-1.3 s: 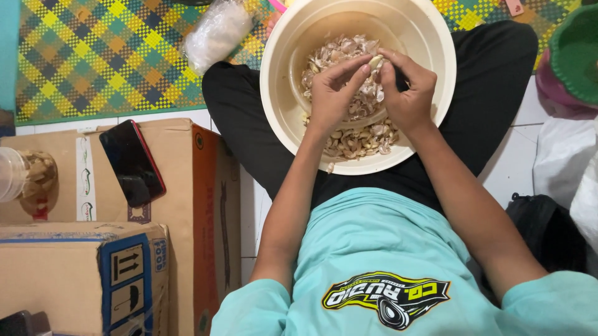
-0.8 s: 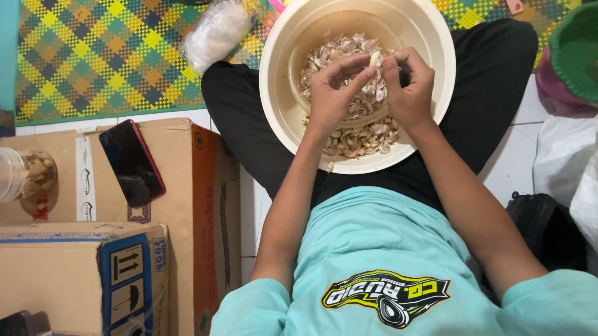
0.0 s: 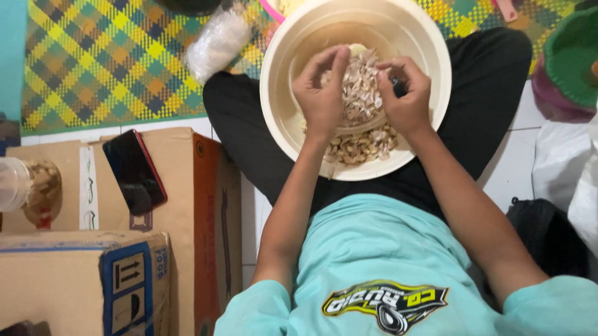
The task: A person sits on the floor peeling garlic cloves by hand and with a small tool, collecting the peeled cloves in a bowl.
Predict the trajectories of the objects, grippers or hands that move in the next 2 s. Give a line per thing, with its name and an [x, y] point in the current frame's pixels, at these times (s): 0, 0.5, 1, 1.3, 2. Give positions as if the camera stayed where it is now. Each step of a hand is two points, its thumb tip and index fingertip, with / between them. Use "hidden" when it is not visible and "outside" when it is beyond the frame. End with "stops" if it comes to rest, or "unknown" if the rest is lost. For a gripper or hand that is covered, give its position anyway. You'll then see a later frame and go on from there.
small black-handled knife: [399, 88] [397, 91] [414, 82] [432, 71] [437, 71]
left hand: [346, 53]/[345, 46] outside [319, 65]/[320, 52] [333, 105]/[338, 105] [374, 150]/[367, 143]
right hand: [381, 70]/[378, 70] [380, 74]/[377, 70] [402, 63]/[397, 85] [424, 55]/[410, 65] [430, 56]/[428, 43]

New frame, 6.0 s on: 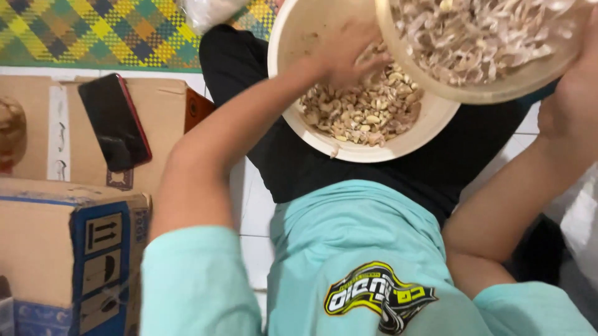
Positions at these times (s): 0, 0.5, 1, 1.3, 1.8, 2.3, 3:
small black-handled knife: hidden hidden hidden hidden [530, 23] [432, 41] [459, 46]
translucent bowl of garlic skins: hidden hidden [458, 14] [439, 19] [415, 25] [367, 49] [365, 56]
pile of unpeeled garlic cloves: [362, 105] [368, 113] [362, 107] [362, 110] [363, 119] [369, 123] [358, 125]
left hand: [394, 58]/[398, 35] [404, 88]/[404, 91] [362, 111]/[367, 84] [370, 78]/[382, 48] [392, 114]/[394, 97] [372, 148]/[377, 113] [340, 179]/[313, 155]

